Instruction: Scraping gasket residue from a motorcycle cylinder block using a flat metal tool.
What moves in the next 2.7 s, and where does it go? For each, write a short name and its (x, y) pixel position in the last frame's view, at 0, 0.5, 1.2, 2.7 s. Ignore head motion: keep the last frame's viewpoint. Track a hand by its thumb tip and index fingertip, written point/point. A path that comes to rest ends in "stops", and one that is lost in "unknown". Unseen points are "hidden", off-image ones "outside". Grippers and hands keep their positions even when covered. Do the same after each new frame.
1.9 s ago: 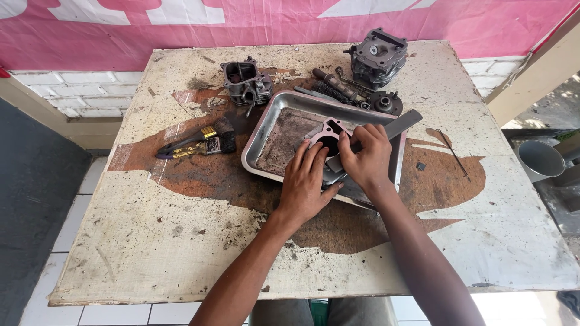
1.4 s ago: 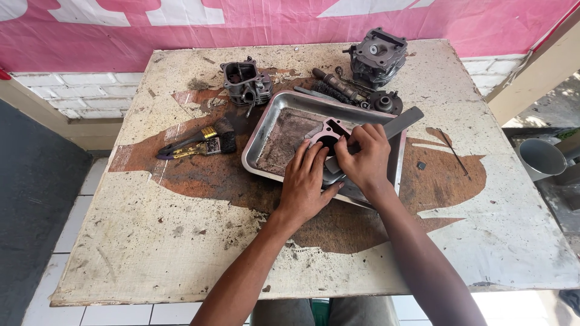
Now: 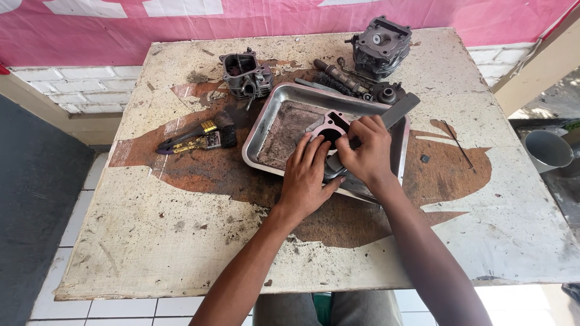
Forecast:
flat metal scraper blade: (374, 132) (387, 129) (385, 129) (363, 135)
right hand: (346, 137)/(354, 144) (356, 127)/(365, 140) (350, 130)/(361, 143) (334, 145)/(342, 153)

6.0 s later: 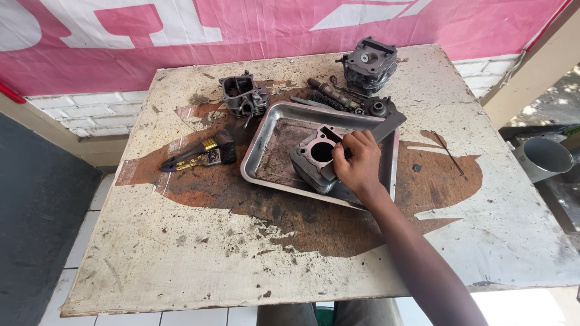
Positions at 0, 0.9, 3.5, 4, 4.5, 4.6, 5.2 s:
left hand: outside (337, 197)/(322, 148) unknown
right hand: (339, 143)/(347, 159) (338, 149)/(347, 159) (344, 143)/(351, 154) (343, 142)/(351, 153) (348, 138)/(355, 150) (340, 142)/(350, 152) (340, 143)/(350, 154)

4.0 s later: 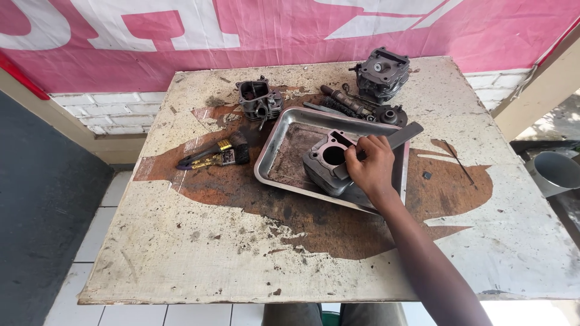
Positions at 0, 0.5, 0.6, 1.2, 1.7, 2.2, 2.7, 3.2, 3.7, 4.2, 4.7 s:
flat metal scraper blade: (378, 150) (381, 147) (377, 149) (377, 151) (375, 152) (375, 152) (380, 151) (393, 154) (396, 150) (384, 153) (386, 152)
right hand: (352, 148)/(360, 159) (357, 145)/(364, 156) (349, 148)/(359, 159) (349, 149)/(359, 161) (344, 151)/(354, 163) (339, 154)/(352, 162) (342, 151)/(358, 160) (360, 148)/(372, 157) (371, 140)/(375, 156) (344, 161)/(360, 162) (349, 153)/(361, 160)

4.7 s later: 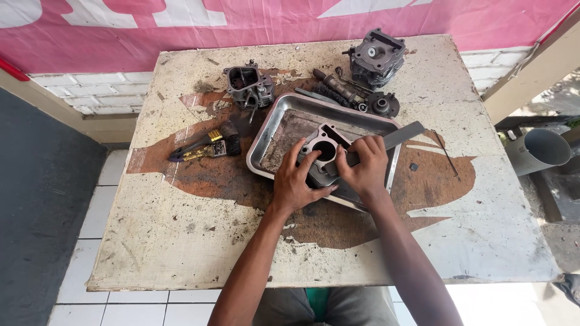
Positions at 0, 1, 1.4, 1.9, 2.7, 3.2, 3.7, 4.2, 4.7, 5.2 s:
flat metal scraper blade: (375, 148) (366, 151) (381, 148) (388, 149) (370, 152) (375, 151) (386, 149) (386, 148) (379, 150) (370, 151)
right hand: (340, 147)/(351, 154) (332, 154)/(343, 161) (350, 148)/(358, 154) (361, 145)/(366, 154) (335, 151)/(346, 160) (342, 147)/(352, 156) (352, 143)/(362, 152) (353, 145)/(364, 151) (346, 148)/(357, 154) (337, 151)/(350, 158)

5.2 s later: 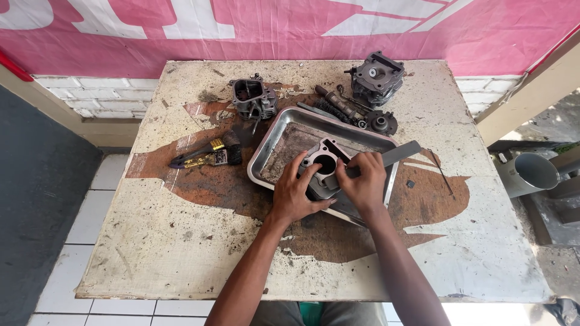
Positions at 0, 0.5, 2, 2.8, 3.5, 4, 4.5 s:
flat metal scraper blade: (372, 165) (367, 167) (384, 164) (370, 167) (377, 164) (370, 166) (368, 167)
right hand: (340, 163)/(352, 170) (333, 164)/(345, 172) (353, 158)/(364, 167) (340, 163)/(349, 171) (348, 160)/(357, 169) (339, 163)/(348, 171) (336, 166)/(345, 174)

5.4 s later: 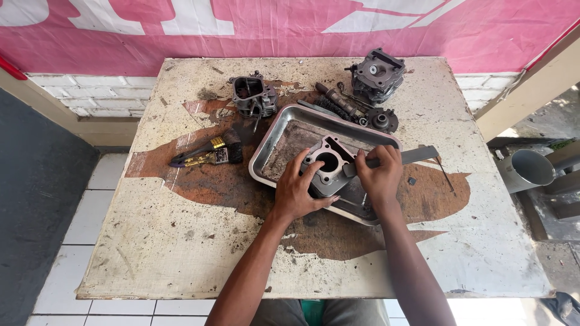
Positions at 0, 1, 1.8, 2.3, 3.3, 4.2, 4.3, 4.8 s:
flat metal scraper blade: (390, 161) (373, 165) (387, 163) (387, 163) (371, 167) (387, 163) (381, 164) (387, 163)
right hand: (361, 153)/(370, 161) (342, 162)/(352, 170) (356, 155)/(365, 165) (354, 156)/(364, 166) (339, 162)/(349, 172) (356, 155)/(365, 164) (349, 158)/(359, 167) (358, 154)/(366, 165)

